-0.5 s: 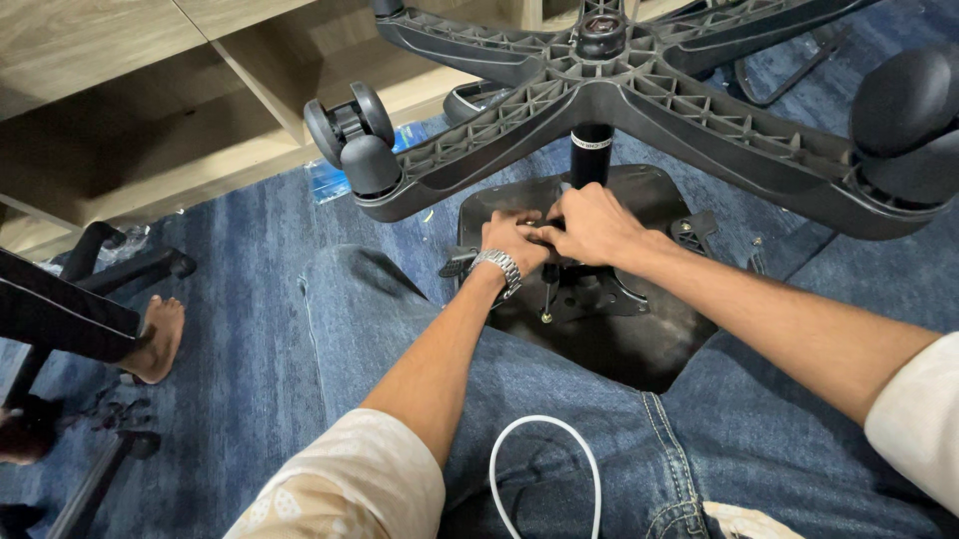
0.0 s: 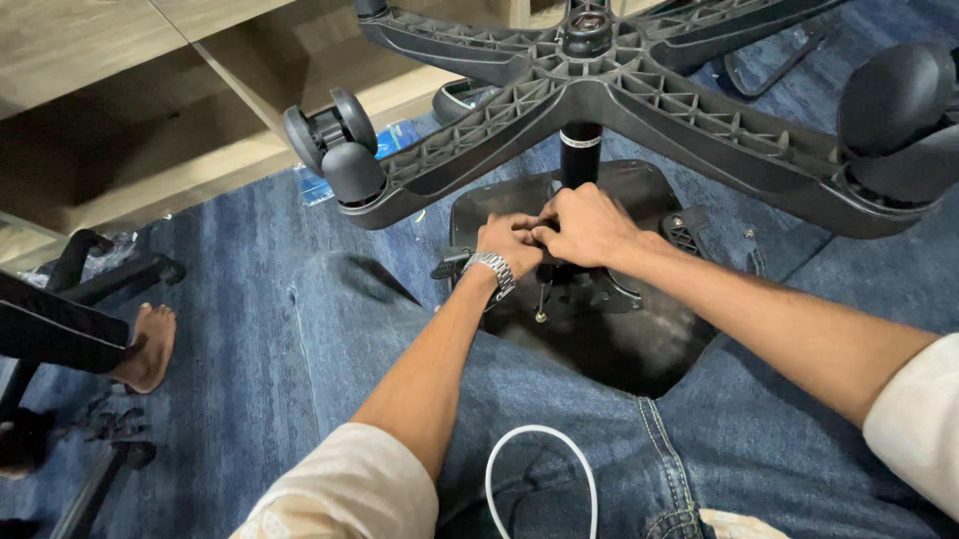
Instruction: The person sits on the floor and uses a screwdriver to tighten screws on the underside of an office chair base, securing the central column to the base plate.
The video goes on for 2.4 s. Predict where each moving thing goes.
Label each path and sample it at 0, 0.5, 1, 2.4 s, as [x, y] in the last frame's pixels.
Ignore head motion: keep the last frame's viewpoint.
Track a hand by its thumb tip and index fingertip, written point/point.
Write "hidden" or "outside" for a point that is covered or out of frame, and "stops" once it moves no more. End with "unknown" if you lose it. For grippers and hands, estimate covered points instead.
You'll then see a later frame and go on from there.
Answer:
black office chair with five-star wheeled base: [581, 138] [578, 144] [577, 142] [562, 141]
left hand: [541, 242]/[539, 228] [565, 263]/[552, 248] [567, 262]/[548, 249] [563, 258]/[537, 243]
right hand: [543, 235]/[545, 223] [571, 239]/[569, 226] [594, 256]/[583, 231] [623, 131]/[614, 41]

